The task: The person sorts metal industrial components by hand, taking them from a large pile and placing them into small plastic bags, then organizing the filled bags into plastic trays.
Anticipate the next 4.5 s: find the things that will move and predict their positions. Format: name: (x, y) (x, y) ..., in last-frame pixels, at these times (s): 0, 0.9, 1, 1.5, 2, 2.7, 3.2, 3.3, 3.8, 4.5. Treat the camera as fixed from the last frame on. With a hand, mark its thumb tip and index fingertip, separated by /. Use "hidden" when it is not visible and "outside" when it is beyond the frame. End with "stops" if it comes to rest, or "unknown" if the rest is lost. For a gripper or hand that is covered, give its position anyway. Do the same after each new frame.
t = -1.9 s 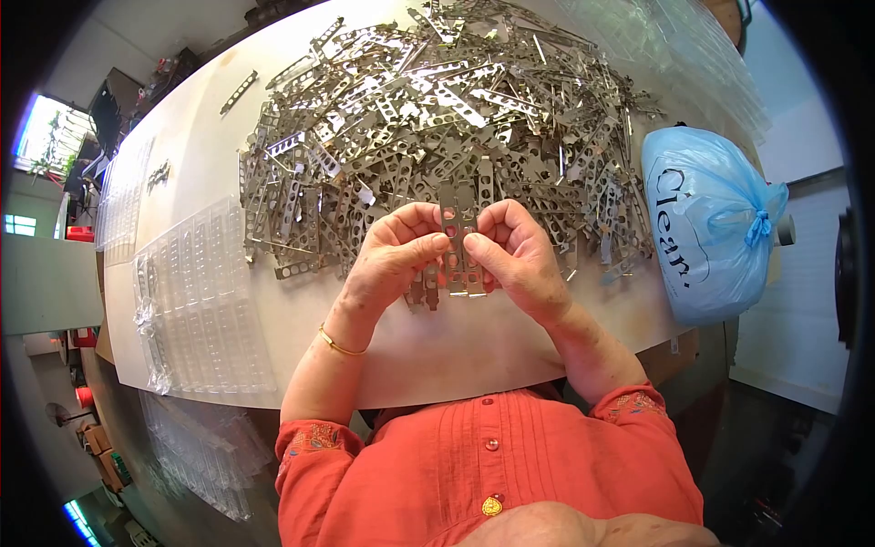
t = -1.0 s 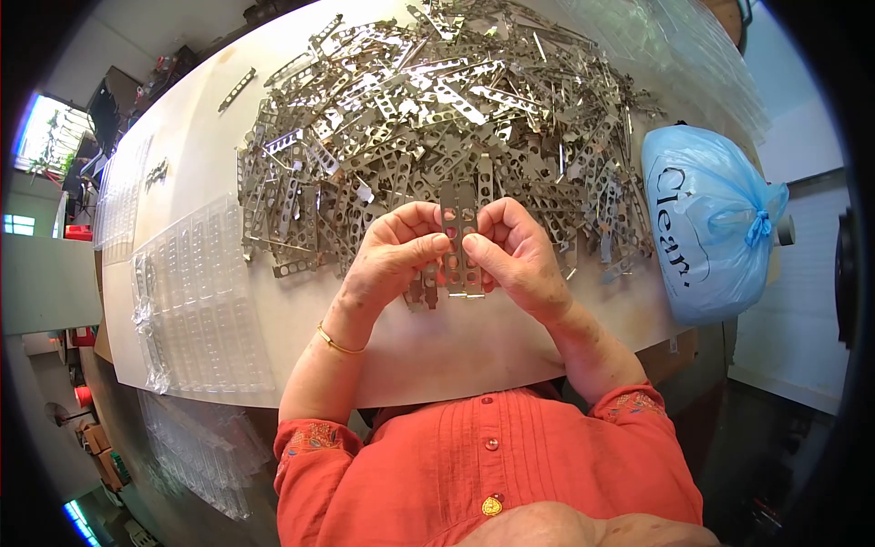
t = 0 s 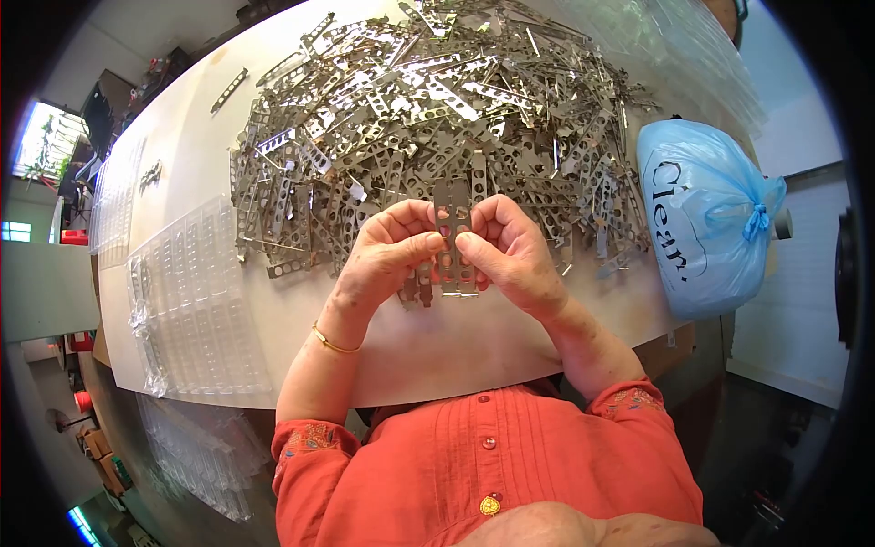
perforated metal strip: (446, 238) (442, 249) (450, 263) (455, 270) (448, 267) (446, 255) (442, 262) (445, 256) (440, 265) (433, 252)
perforated metal strip: (462, 237) (477, 225) (483, 228) (484, 223) (481, 227) (455, 245) (444, 262) (447, 256) (443, 264) (435, 253)
left hand: (435, 237)/(441, 216) (438, 234)/(440, 225) (446, 244)/(448, 237) (456, 256)/(467, 260) (449, 248)/(448, 256) (437, 229)/(439, 233) (435, 240)/(437, 248) (436, 242)/(439, 252) (435, 243)/(435, 249) (423, 220)/(428, 229)
right hand: (467, 237)/(476, 233) (480, 223)/(487, 221) (483, 219)/(490, 219) (477, 233)/(490, 226) (486, 219)/(489, 210) (459, 241)/(468, 246) (450, 253)/(462, 251) (451, 256)/(462, 249) (450, 259)/(446, 204) (430, 312)/(449, 184)

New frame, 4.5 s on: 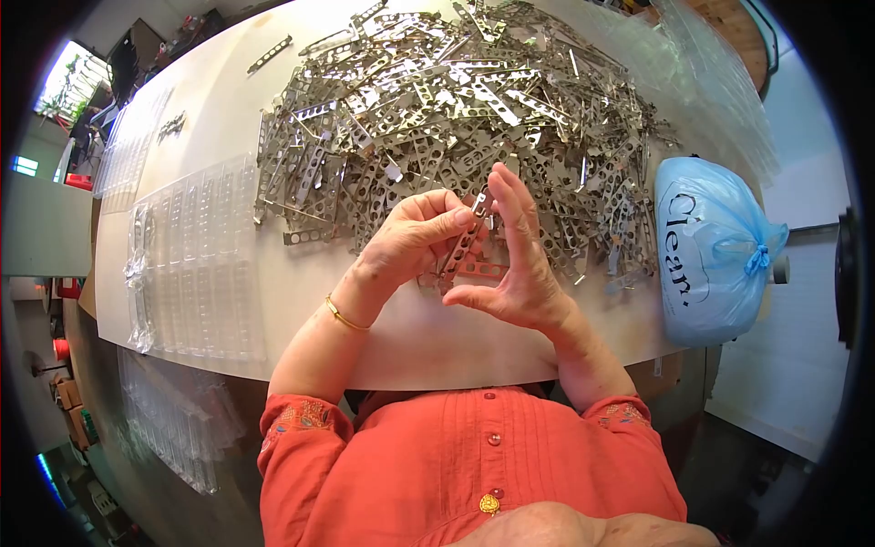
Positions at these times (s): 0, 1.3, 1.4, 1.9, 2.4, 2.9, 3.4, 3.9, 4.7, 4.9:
perforated metal strip: (466, 239) (462, 269) (475, 257) (492, 244) (497, 247) (510, 233) (500, 240) (490, 246) (488, 239) (490, 237)
left hand: (462, 207)/(464, 216) (482, 245)/(478, 255) (489, 248)/(485, 248) (500, 247)/(499, 248) (505, 252)/(502, 257) (508, 250)/(506, 250) (501, 241)/(499, 243) stops
right hand: (453, 297)/(498, 176) (492, 253)/(494, 241) (495, 247)/(497, 236) (568, 226)/(568, 191) unknown

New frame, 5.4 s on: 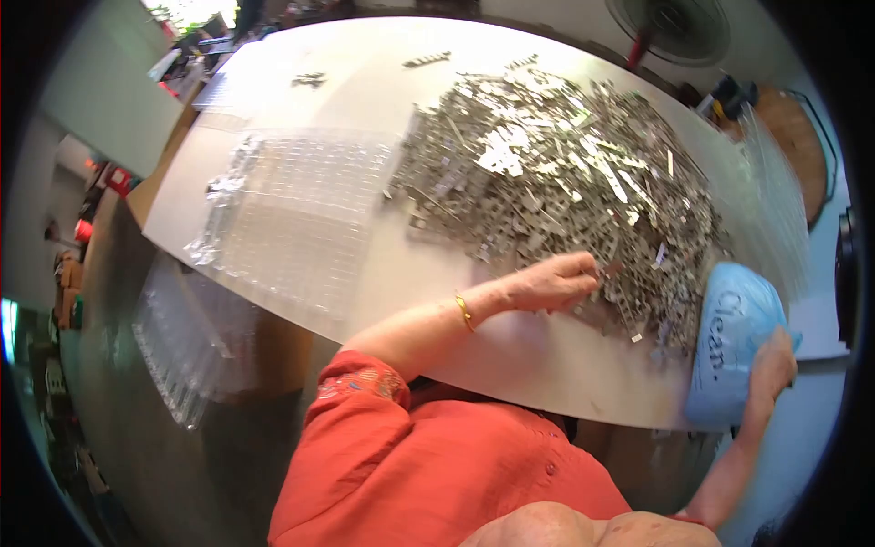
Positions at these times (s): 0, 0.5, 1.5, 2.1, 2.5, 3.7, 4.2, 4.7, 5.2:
perforated metal strip: (596, 278) (594, 274) (594, 281) (594, 283) (594, 282) (593, 282) (591, 275) (589, 293) (578, 256)
small clear plastic bag: hidden hidden hidden hidden hidden hidden (733, 316) (625, 308) (603, 263)
left hand: (598, 283)/(592, 289) (599, 280)/(592, 287) (602, 282)/(596, 288) (602, 281)/(596, 286) (601, 282)/(596, 287) (602, 282)/(597, 287) (603, 277)/(601, 286) (600, 296)/(599, 299) (588, 258)/(592, 257)
right hand: (777, 341)/(779, 339) (769, 342)/(775, 342) (769, 351)/(772, 344) (766, 348)/(773, 341) (759, 344)/(772, 343) (755, 340)/(759, 334) (711, 339)/(717, 335) (573, 362)/(580, 356) (683, 286)/(685, 287)

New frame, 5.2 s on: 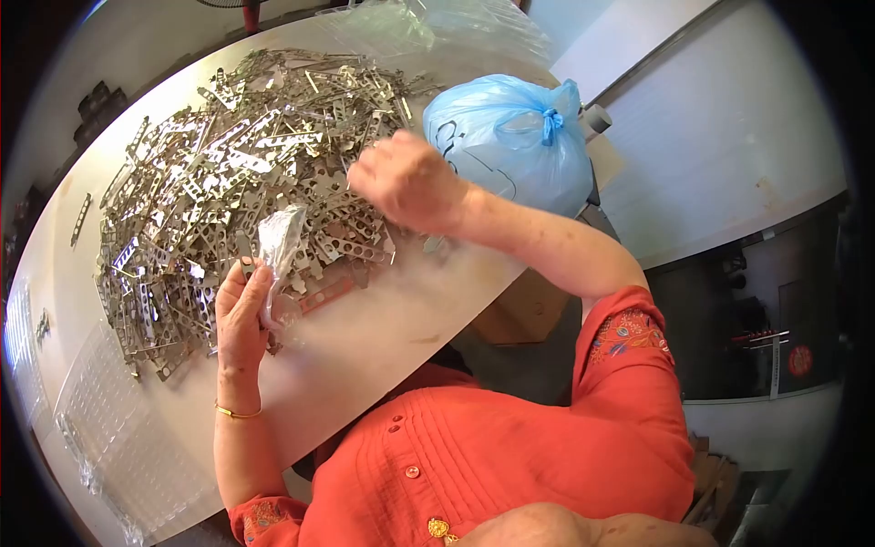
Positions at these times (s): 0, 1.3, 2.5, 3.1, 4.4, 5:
perforated metal strip: (252, 280) (244, 278) (240, 278) (249, 305) (249, 316) (250, 327)
small clear plastic bag: (279, 257) (271, 250) (293, 214) (300, 244) stops
left hand: (261, 271)/(264, 265) (261, 272)/(267, 266) (248, 264)/(261, 263) (261, 295)/(267, 299) (265, 310)/(269, 312) (250, 319)/(272, 316)
right hand: (374, 184)/(376, 182) (359, 124)/(359, 121) (313, 183)/(321, 188) (312, 201)/(325, 198) (302, 231)/(312, 236) (306, 206)/(309, 227)

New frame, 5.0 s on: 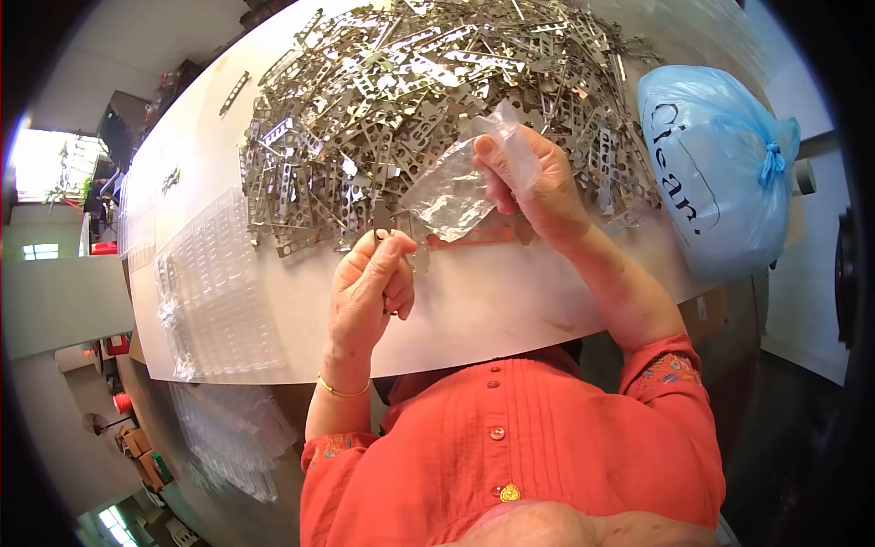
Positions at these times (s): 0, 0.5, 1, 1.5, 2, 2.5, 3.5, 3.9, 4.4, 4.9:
perforated metal strip: (384, 246) (379, 247) (378, 245) (374, 238) (343, 240) (352, 237) (360, 232) (391, 235) (406, 258) (425, 263)
small clear plastic bag: (465, 181) (459, 200) (457, 205) (447, 210) (442, 178) (448, 175) (448, 163) (476, 177) (481, 169) (469, 195)
left hand: (387, 238)/(412, 243) (397, 238)/(408, 235) (396, 233)/(409, 236) (393, 225)/(400, 230) (366, 229)/(374, 228) (367, 230)/(378, 230) (384, 224)/(385, 192) (414, 227)/(419, 197) (400, 250)/(426, 233) (419, 269)/(430, 221)
right hand: (487, 140)/(486, 163) (479, 166)/(471, 175) (471, 183)/(470, 184) (471, 176)/(469, 195) (489, 149)/(473, 190) (500, 142)/(479, 174) (529, 124)/(497, 112) (476, 161)/(467, 170) (489, 144)/(476, 160) (465, 181)/(466, 191)

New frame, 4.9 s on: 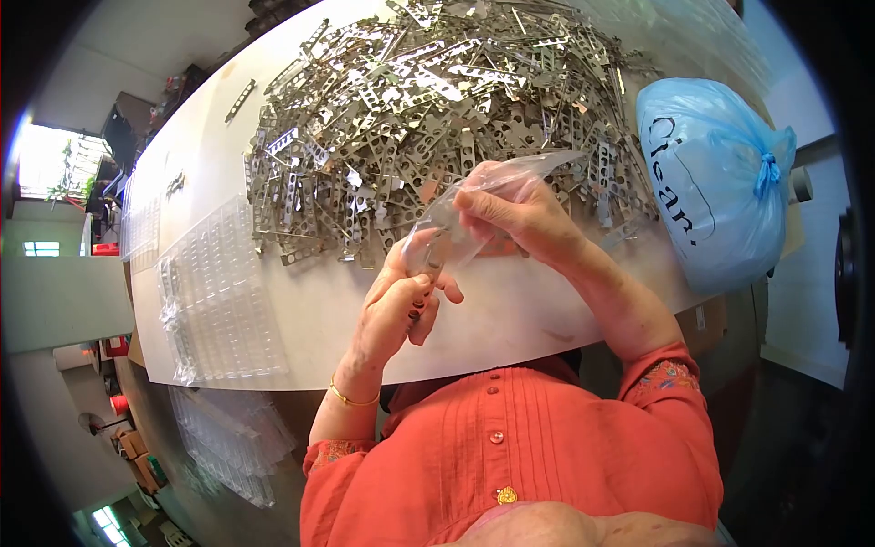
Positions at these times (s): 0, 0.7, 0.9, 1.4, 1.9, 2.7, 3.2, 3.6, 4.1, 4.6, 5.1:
perforated metal strip: (428, 273) (427, 280) (429, 286) (425, 261) (438, 270) (436, 272) (443, 267) (427, 265) (441, 265) (435, 258) (442, 256)
small clear plastic bag: (472, 208) (472, 250) (455, 257) (456, 203) (468, 218) (468, 221) (460, 219) (428, 228) (446, 255) (439, 253) (446, 249)
left hand: (422, 279)/(433, 233) (436, 302)/(437, 245) (429, 267)/(431, 234) (424, 266)/(434, 268) (432, 255)/(438, 231) (422, 274)/(433, 269) (427, 253)/(434, 250) (407, 265)/(415, 269) (436, 253)/(431, 245) (429, 254)/(440, 259) (441, 261)/(445, 275)
right hand: (468, 194)/(468, 204) (452, 253)/(453, 246) (450, 275)/(451, 263) (463, 204)/(446, 226) (448, 242)/(442, 252) (461, 212)/(447, 241) (444, 288)/(451, 275) (451, 265)/(444, 258) (448, 298)/(440, 302) (444, 296)/(427, 279) (449, 260)/(450, 254)

